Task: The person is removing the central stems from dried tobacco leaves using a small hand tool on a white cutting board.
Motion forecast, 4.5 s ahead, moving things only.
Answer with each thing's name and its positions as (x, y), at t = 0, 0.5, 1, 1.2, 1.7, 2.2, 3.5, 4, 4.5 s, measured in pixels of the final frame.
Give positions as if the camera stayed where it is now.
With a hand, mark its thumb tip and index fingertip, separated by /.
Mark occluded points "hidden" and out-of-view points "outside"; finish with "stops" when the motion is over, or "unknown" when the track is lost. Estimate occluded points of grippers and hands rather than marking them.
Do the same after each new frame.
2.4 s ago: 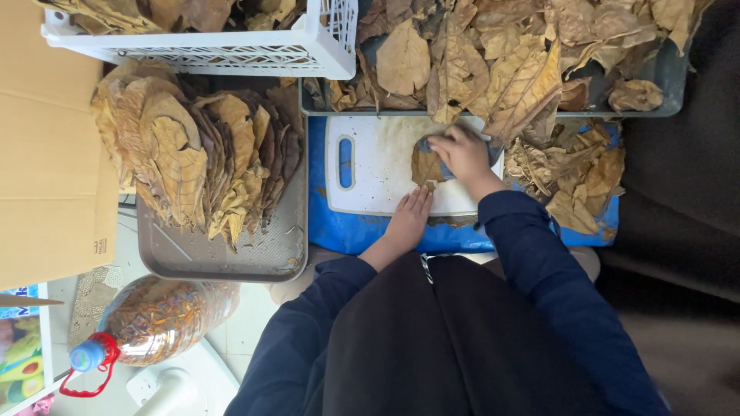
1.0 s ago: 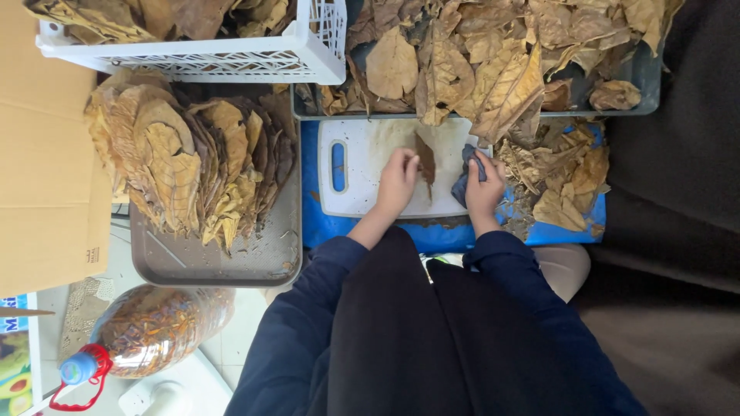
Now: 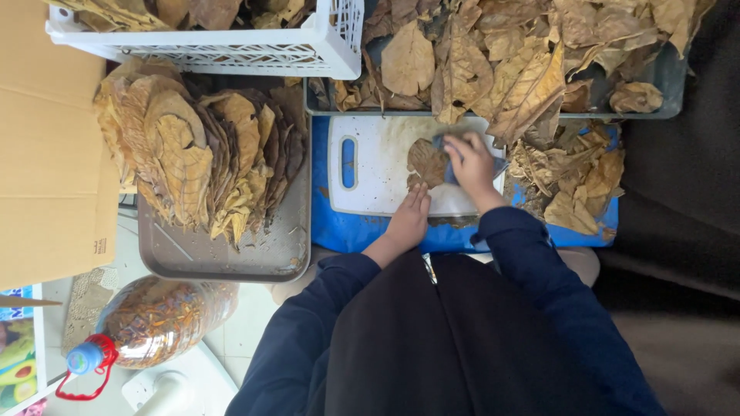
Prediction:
blue-grey cloth: (465, 159) (460, 155) (464, 163) (462, 179) (463, 164) (461, 157) (460, 172) (455, 168) (455, 154)
right hand: (445, 146)/(444, 139) (444, 140)/(447, 132) (440, 149)/(445, 141) (436, 167)/(438, 160) (445, 152)/(448, 143) (446, 141)/(449, 133) (420, 178)/(422, 173) (416, 166)/(418, 160) (430, 147)/(433, 139)

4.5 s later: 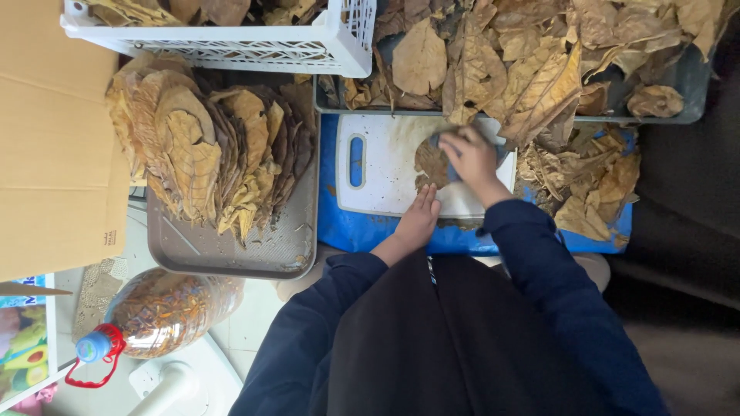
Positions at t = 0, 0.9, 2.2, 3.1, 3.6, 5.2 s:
blue-grey cloth: (465, 153) (473, 164) (467, 159) (476, 156) (470, 168) (471, 186)
small brown ragged leaf: (432, 163) (436, 162) (434, 162) (436, 163) (432, 162) (186, 131)
left hand: (434, 212)/(435, 198) (434, 211)/(434, 198) (435, 210)/(437, 197) (433, 212)/(434, 199) (433, 211)/(433, 201) (269, 97)/(265, 85)
right hand: (440, 145)/(443, 137) (453, 150)/(455, 143) (440, 150)/(442, 141) (455, 145)/(460, 136) (448, 154)/(453, 146) (472, 178)/(473, 169)

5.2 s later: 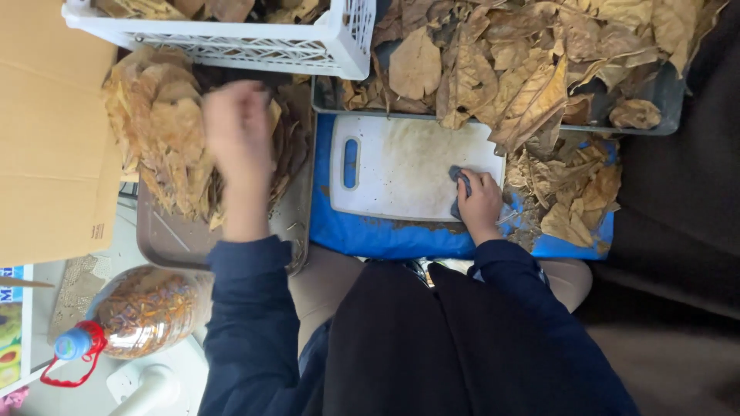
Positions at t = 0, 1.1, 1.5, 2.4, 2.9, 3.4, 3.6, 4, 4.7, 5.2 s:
blue-grey cloth: (460, 190) (472, 191) (469, 188) (465, 199) (460, 178) (460, 160) (454, 180) (451, 170) (455, 181) (457, 188)
oval yellow-brown leaf: hidden hidden (462, 22) (434, 170) (424, 168) stops
right hand: (462, 182)/(462, 173) (470, 182)/(472, 173) (468, 176)/(471, 168) (440, 192)/(437, 183) (434, 169)/(434, 160) (432, 150)/(436, 141) (418, 184)/(419, 180) (423, 166)/(422, 159) (418, 186)/(419, 181) (427, 186)/(424, 180)

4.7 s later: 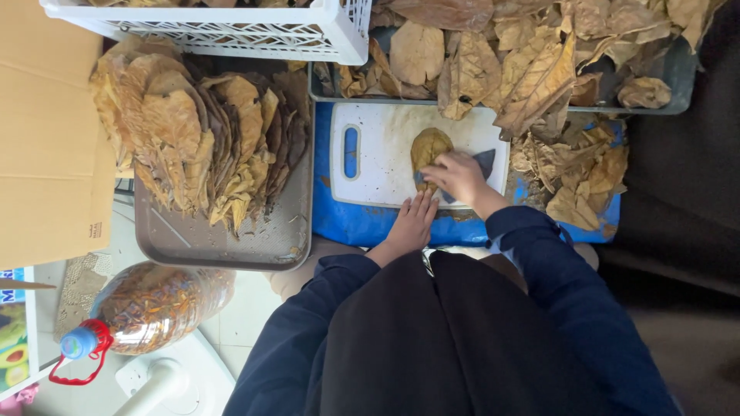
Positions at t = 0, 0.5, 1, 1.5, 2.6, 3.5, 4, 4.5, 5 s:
blue-grey cloth: (460, 170) (462, 176) (458, 159) (461, 133) (470, 167) (466, 177) (461, 160) (456, 134) (448, 129)
left hand: (427, 224)/(436, 197) (427, 227)/(436, 198) (426, 226)/(437, 197) (426, 226)/(435, 197) (439, 176)/(436, 172) (430, 217)/(432, 192) (426, 219)/(432, 193) (424, 220)/(432, 193) (422, 223)/(432, 194)
right hand: (423, 175)/(424, 170) (432, 175)/(429, 169) (428, 156)/(429, 148) (434, 130)/(442, 123) (472, 157)/(473, 145) (439, 168)/(433, 163) (433, 153)/(434, 142) (429, 127)/(433, 118) (420, 117)/(421, 111)

